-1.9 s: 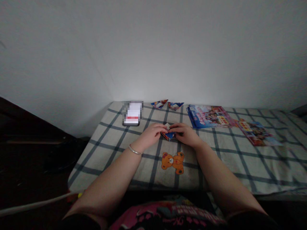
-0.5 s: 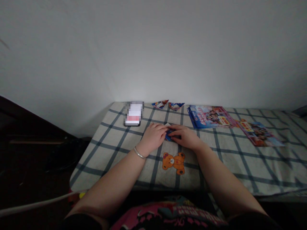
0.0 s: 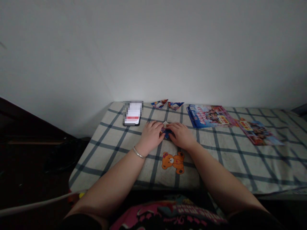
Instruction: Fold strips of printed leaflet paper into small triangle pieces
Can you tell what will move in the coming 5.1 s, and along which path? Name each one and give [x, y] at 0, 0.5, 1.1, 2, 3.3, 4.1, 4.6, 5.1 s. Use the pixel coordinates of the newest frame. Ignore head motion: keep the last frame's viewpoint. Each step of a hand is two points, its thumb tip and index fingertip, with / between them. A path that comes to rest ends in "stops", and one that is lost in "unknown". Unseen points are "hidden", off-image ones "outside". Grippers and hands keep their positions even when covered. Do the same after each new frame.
left hand: [164, 134]/[165, 126] [163, 134]/[164, 126] [163, 134]/[164, 126] [167, 133]/[165, 125] [165, 134]/[165, 126] [160, 131]/[157, 132] [162, 135]/[165, 128] [165, 139]/[166, 129]
right hand: [170, 134]/[166, 129] [168, 131]/[165, 124] [168, 129]/[165, 122] [176, 133]/[170, 127] [171, 135]/[168, 125] [171, 135]/[168, 126] [170, 136]/[166, 130] [170, 137]/[165, 132]

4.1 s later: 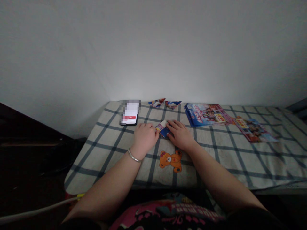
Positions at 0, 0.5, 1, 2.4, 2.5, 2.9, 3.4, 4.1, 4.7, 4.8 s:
partly folded printed leaflet paper: [163, 128] [164, 130] [164, 130] [166, 131] [166, 131] [167, 133] stops
left hand: [158, 130]/[154, 131] [160, 134]/[163, 128] [162, 138]/[163, 128] [162, 132]/[160, 133] [162, 132]/[160, 132] [163, 132]/[162, 135] [164, 133]/[162, 135] [162, 134]/[159, 135] [163, 132]/[161, 130] [165, 133]/[162, 131]
right hand: [168, 134]/[166, 125] [168, 135]/[163, 129] [168, 136]/[163, 131] [174, 131]/[175, 131] [174, 130]/[175, 131] [173, 131]/[172, 131] [169, 132]/[169, 133] [169, 131]/[170, 134] [170, 130]/[172, 132] [171, 130]/[172, 132]

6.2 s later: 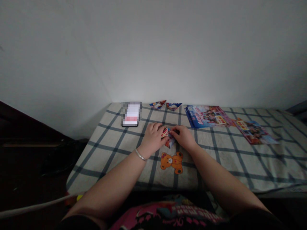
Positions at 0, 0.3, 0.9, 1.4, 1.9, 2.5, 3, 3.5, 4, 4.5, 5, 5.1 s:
partly folded printed leaflet paper: [167, 137] [167, 137] [166, 135] [166, 135] [166, 135] [166, 129] [167, 133] stops
left hand: [167, 137]/[166, 128] [166, 137]/[167, 129] [166, 133]/[167, 125] [168, 133]/[167, 132] [167, 133]/[166, 131] [161, 130]/[161, 130] [162, 133]/[161, 134] [161, 131]/[160, 133] [159, 132]/[158, 133] [161, 132]/[158, 133] stops

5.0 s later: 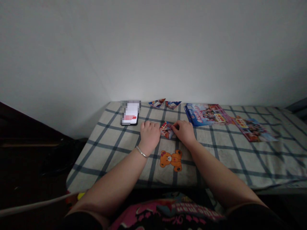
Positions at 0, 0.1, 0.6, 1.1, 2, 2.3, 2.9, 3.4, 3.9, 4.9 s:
left hand: [161, 129]/[158, 129] [161, 129]/[157, 130] [165, 131]/[165, 127] [166, 131]/[169, 125] [167, 130]/[168, 124] [166, 130]/[168, 126] [167, 131]/[167, 126] [166, 130]/[167, 127] [167, 131]/[168, 127] [164, 131]/[161, 132]

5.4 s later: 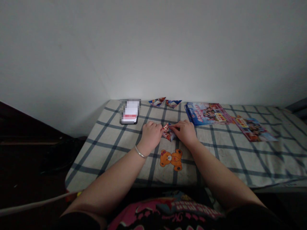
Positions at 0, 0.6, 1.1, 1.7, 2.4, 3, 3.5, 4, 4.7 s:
left hand: [164, 130]/[160, 131] [163, 129]/[161, 128] [164, 130]/[167, 125] [166, 129]/[167, 126] [168, 129]/[167, 126] [167, 129]/[166, 126] stops
right hand: [171, 128]/[171, 128] [172, 126]/[174, 129] [172, 126]/[173, 128] [172, 133]/[169, 132] [177, 131]/[175, 131] [184, 129]/[180, 129] [171, 134]/[169, 132] [171, 134]/[170, 133] [179, 130]/[180, 132]

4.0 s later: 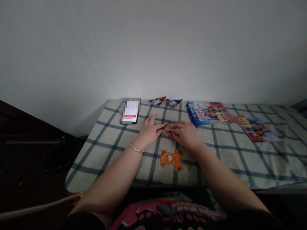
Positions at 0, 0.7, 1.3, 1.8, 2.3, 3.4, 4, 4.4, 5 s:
left hand: [162, 130]/[166, 125] [162, 131]/[165, 125] [162, 130]/[166, 125] [165, 133]/[165, 128] [167, 132]/[166, 131] [161, 125]/[163, 125] [167, 135]/[168, 132] [169, 136]/[171, 131] [166, 136]/[168, 127]
right hand: [171, 134]/[171, 133] [179, 130]/[181, 132] [172, 132]/[173, 128] [170, 133]/[168, 129] [172, 131]/[170, 130] [177, 124]/[173, 125] [172, 131]/[170, 126] [178, 127]/[172, 123] [177, 131]/[169, 125]

